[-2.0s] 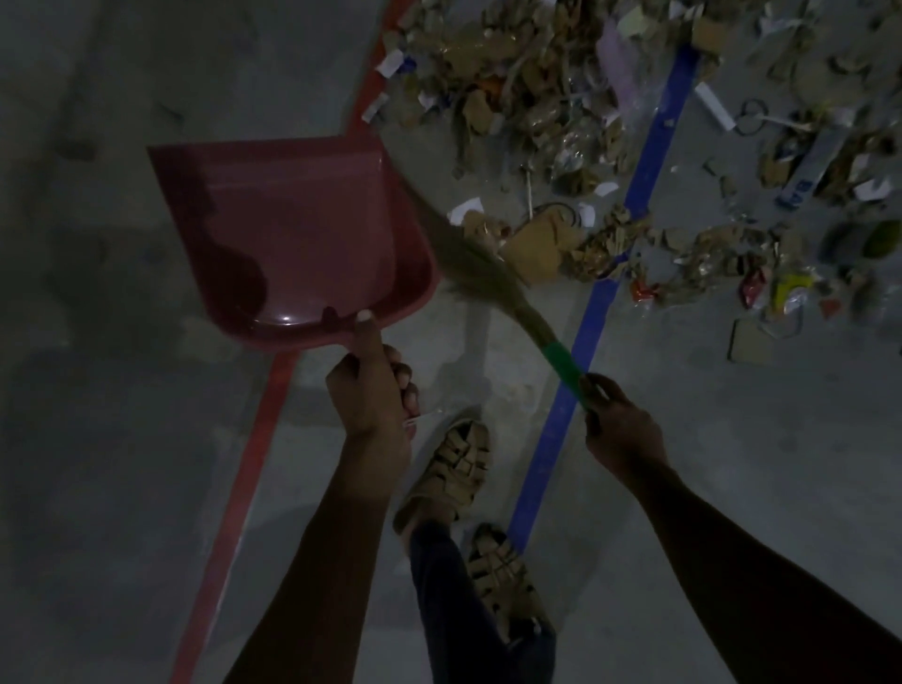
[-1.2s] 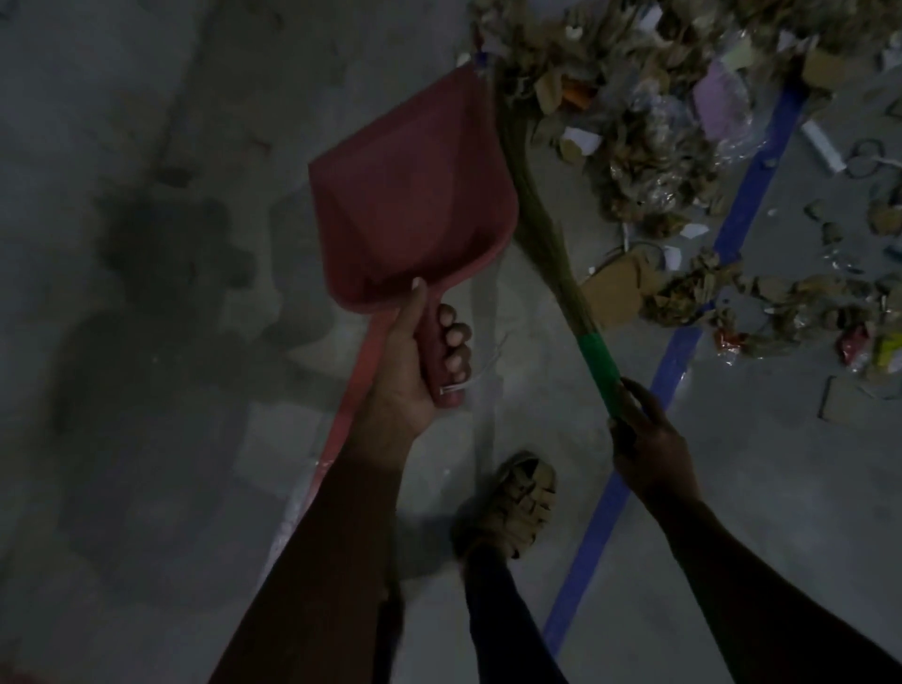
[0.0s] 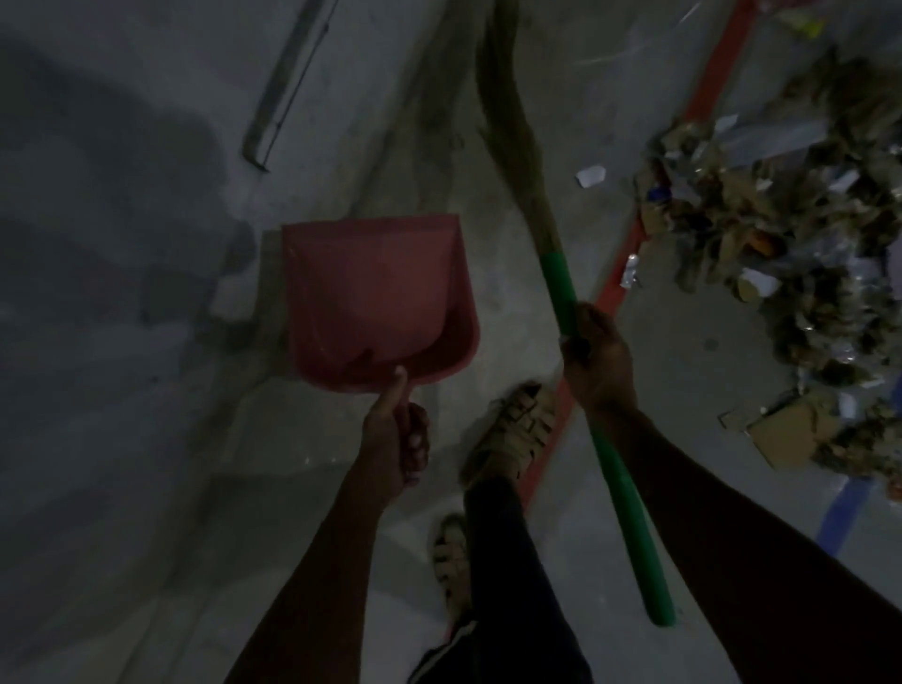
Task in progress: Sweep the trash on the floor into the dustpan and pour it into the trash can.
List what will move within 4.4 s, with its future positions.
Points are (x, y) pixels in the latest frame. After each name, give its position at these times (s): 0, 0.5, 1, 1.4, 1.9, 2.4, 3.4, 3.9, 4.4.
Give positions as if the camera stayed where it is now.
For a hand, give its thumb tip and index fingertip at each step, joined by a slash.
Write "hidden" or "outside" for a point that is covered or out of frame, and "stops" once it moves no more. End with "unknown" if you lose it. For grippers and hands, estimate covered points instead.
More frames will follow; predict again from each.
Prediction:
red plastic dustpan: (381, 303) (393, 212) (449, 182) (475, 119) outside outside outside outside outside
grass broom with green handle: (560, 282) (493, 210) (634, 244) (649, 246) (578, 67) (699, 50) outside outside (833, 201)
pile of cardboard, paper and plastic scraps: (803, 226) (803, 226) (803, 226) (803, 226) (803, 226) (803, 226) outside outside outside
left hand: (403, 370)/(422, 426) (424, 275)/(441, 313) (468, 250)/(471, 292) (488, 198)/(489, 237) (480, 84)/(471, 126) outside/(594, 31) (856, 71)/(848, 84) (794, 19)/(775, 37) outside/(714, 2)
right hand: (568, 340)/(575, 308) (519, 256)/(521, 239) (643, 324)/(653, 292) (624, 330)/(646, 288) (591, 162)/(597, 132) (698, 123)/(709, 95) outside (854, 213)/(891, 196) (797, 285)/(816, 267)

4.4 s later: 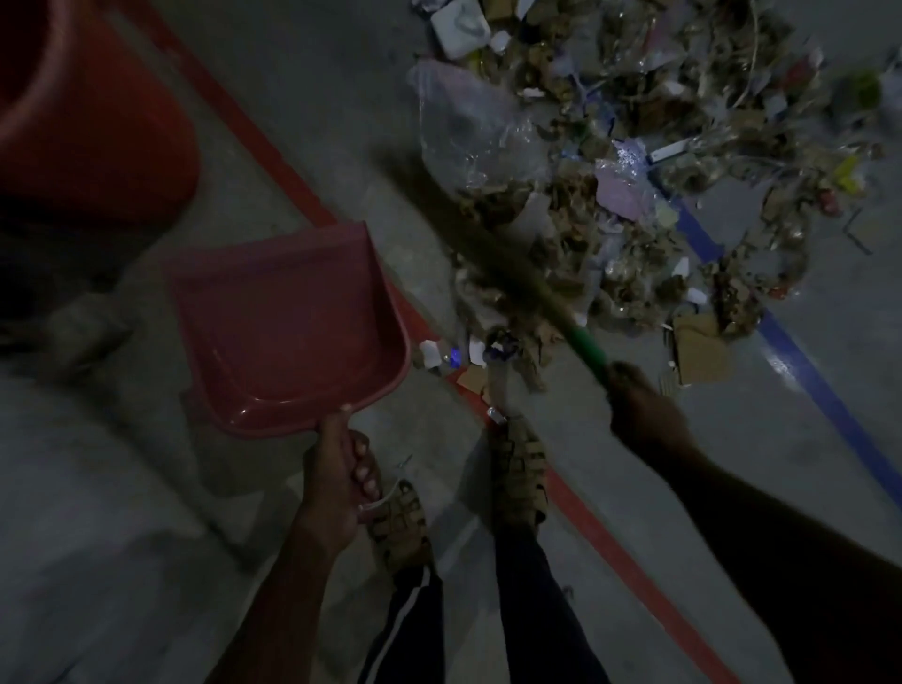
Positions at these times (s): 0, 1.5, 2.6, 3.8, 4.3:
red plastic dustpan: (292, 331) (354, 359) (507, 444) (674, 420) (642, 475)
grass broom with green handle: (552, 313) (632, 333) (725, 385) (850, 232) (754, 421)
pile of cardboard, paper and plastic scraps: (620, 162) (674, 211) (701, 164) (685, 136) (675, 44)
left hand: (350, 408)/(359, 452) (405, 435)/(417, 484) (563, 511)/(591, 566) (726, 464)/(768, 501) (692, 521)/(730, 559)
right hand: (620, 404)/(608, 369) (658, 416)/(659, 383) (740, 451)/(738, 414) (859, 298)/(855, 247) (838, 495)/(813, 458)

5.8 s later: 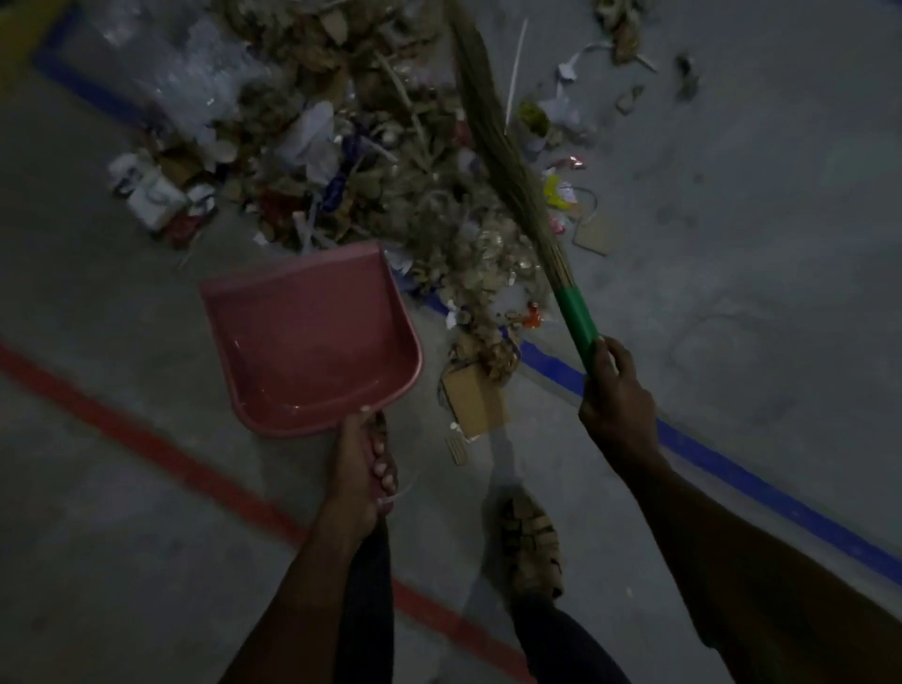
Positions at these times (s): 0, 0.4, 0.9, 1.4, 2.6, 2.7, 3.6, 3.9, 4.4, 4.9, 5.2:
red plastic dustpan: (314, 341) (327, 255) (228, 321) (179, 308) (183, 345) (199, 367) (250, 492) (246, 484) (164, 360) (201, 439) (237, 517)
grass broom with green handle: (564, 285) (587, 382) (447, 584) (296, 477) (290, 596) (288, 648) (262, 641) outside (268, 514) outside outside
pile of cardboard, paper and plastic scraps: (366, 148) (366, 148) (366, 148) (356, 142) (377, 186) stops
left hand: (372, 405)/(379, 448) (339, 349)/(328, 389) (206, 406)/(166, 440) (151, 382)/(106, 408) (139, 414)/(90, 439) (149, 430)/(99, 454) (181, 534)/(128, 551) (181, 524)/(128, 540) (113, 420)/(59, 438) (139, 490)/(81, 510) (168, 558)/(118, 577)
right hand: (590, 386)/(596, 342) (555, 467)/(590, 443) (389, 631)/(424, 631) (233, 522)/(267, 511) (199, 638)/(240, 639) (198, 675)/(236, 683) outside/(194, 681) outside (172, 560)/(223, 552) outside outside

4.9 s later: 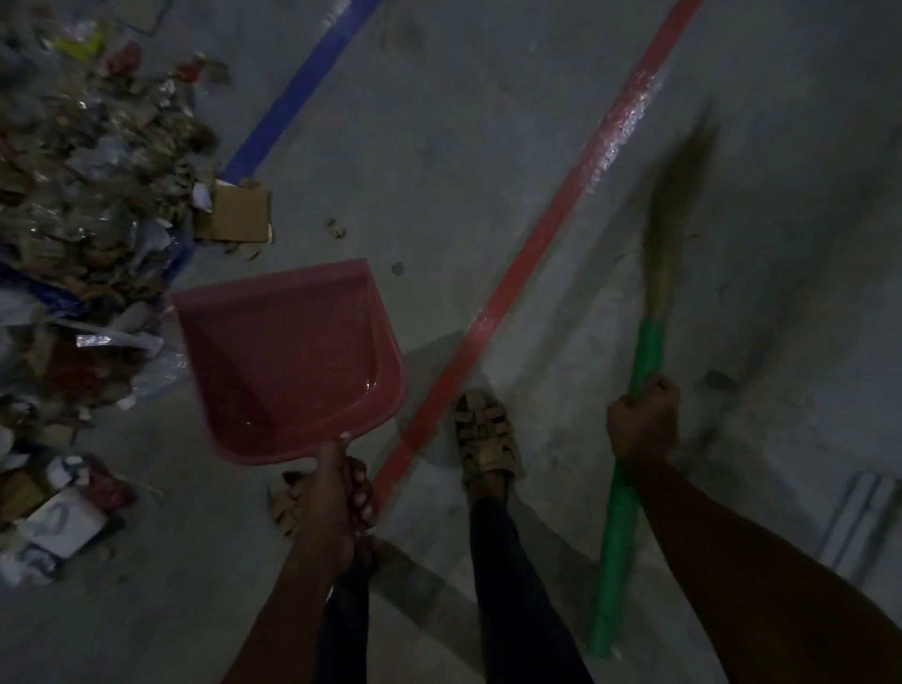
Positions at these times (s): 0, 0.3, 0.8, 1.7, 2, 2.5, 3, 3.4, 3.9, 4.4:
red plastic dustpan: (289, 364) (377, 326) (341, 367) (38, 468) outside outside outside outside outside outside
grass broom with green handle: (650, 346) (670, 366) (527, 333) (266, 372) (160, 305) (198, 145) (163, 122) (139, 67) outside outside
pile of cardboard, paper and plastic scraps: (85, 247) (85, 247) (85, 247) outside outside outside outside outside outside outside
left hand: (346, 433)/(355, 480) (419, 401)/(428, 442) (399, 431)/(412, 470) (155, 504)/(165, 540) (36, 537)/(57, 577) (11, 373)/(30, 402) (31, 233)/(51, 248) outside/(7, 205) outside outside
right hand: (623, 406)/(644, 388) (646, 407)/(659, 405) (540, 409)/(545, 376) (307, 436)/(308, 397) (233, 397)/(218, 352) (254, 217)/(240, 176) (249, 158)/(229, 138) (249, 112)/(217, 93) outside outside

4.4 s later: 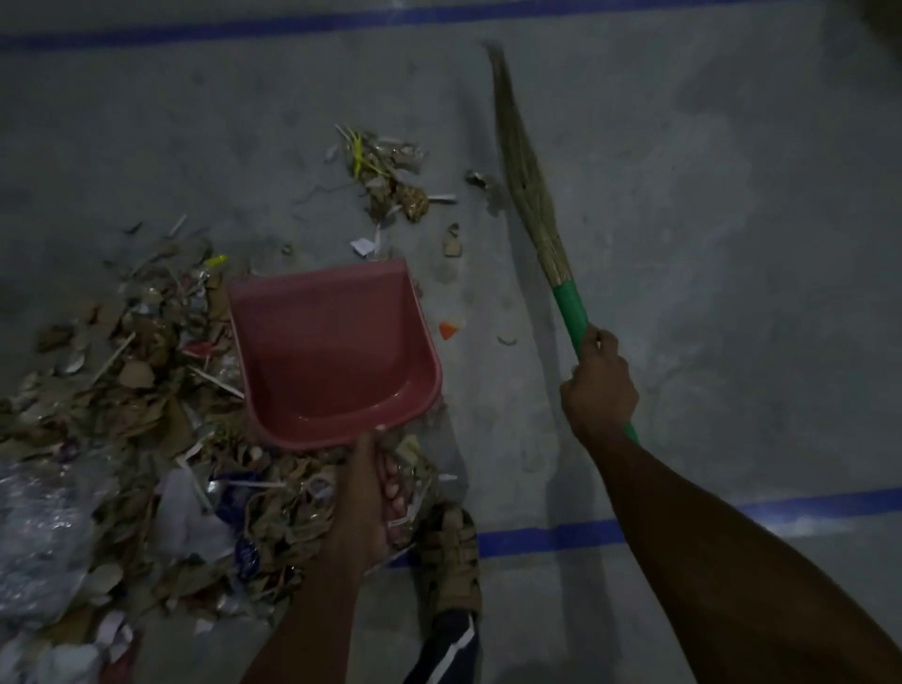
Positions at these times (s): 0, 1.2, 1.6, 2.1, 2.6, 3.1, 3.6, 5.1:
red plastic dustpan: (335, 355) (396, 439) (340, 560) outside outside (193, 542) (230, 327) (45, 306)
grass broom with green handle: (564, 285) (595, 325) (527, 419) (583, 489) (485, 496) (402, 304) (368, 196) (200, 183)
pile of cardboard, paper and plastic scraps: (183, 430) (183, 430) (198, 467) (173, 441) stops
left hand: (379, 424)/(393, 467) (483, 457)/(511, 483) (429, 594)/(458, 629) outside outside (296, 575)/(322, 613) (312, 357)/(334, 378) (144, 293)/(161, 288)
right hand: (578, 382)/(593, 338) (670, 394)/(650, 354) (616, 489)/(590, 450) (629, 567)/(625, 526) (581, 591)/(558, 535) (479, 372)/(456, 330) (429, 230)/(415, 206) (271, 170)/(250, 161)

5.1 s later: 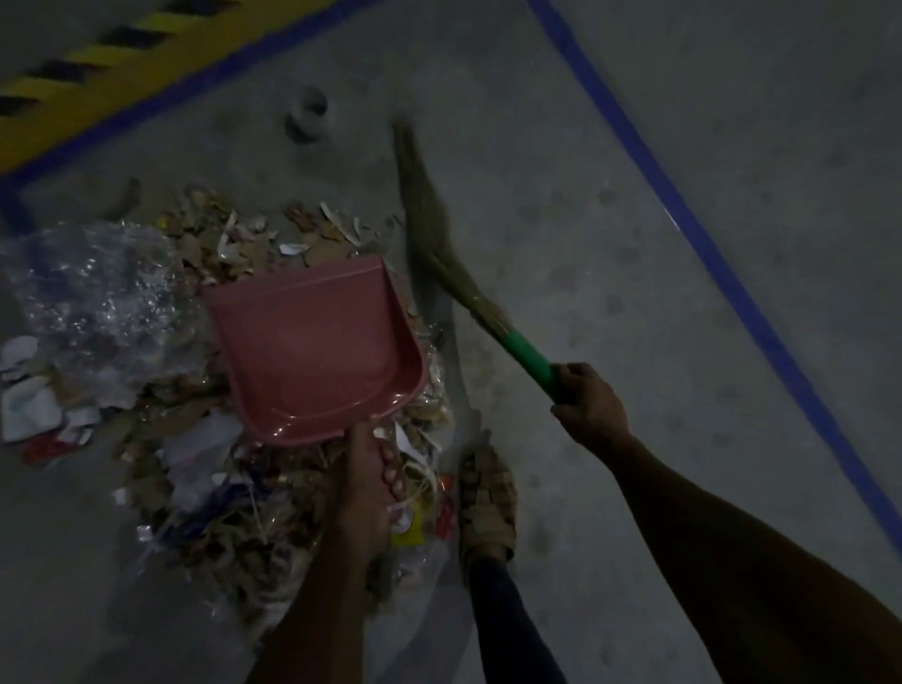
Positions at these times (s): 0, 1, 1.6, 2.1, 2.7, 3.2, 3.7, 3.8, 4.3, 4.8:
red plastic dustpan: (317, 353) (173, 324) (193, 389) (149, 487) outside outside outside outside outside outside
grass broom with green handle: (507, 336) (369, 148) (391, 324) (391, 348) (276, 491) outside outside outside (3, 609) outside
pile of cardboard, paper and plastic scraps: (254, 395) (254, 395) (269, 402) (272, 405) (259, 409) (259, 409) (259, 409) (249, 399) (264, 402) (278, 422)
left hand: (376, 412)/(386, 455) (258, 370)/(276, 391) (273, 429)/(295, 459) (226, 528)/(246, 569) outside outside outside outside outside outside
right hand: (555, 410)/(554, 371) (436, 192)/(422, 161) (464, 372)/(448, 334) (454, 417)/(437, 376) (341, 584)/(327, 548) outside/(49, 561) outside outside outside outside

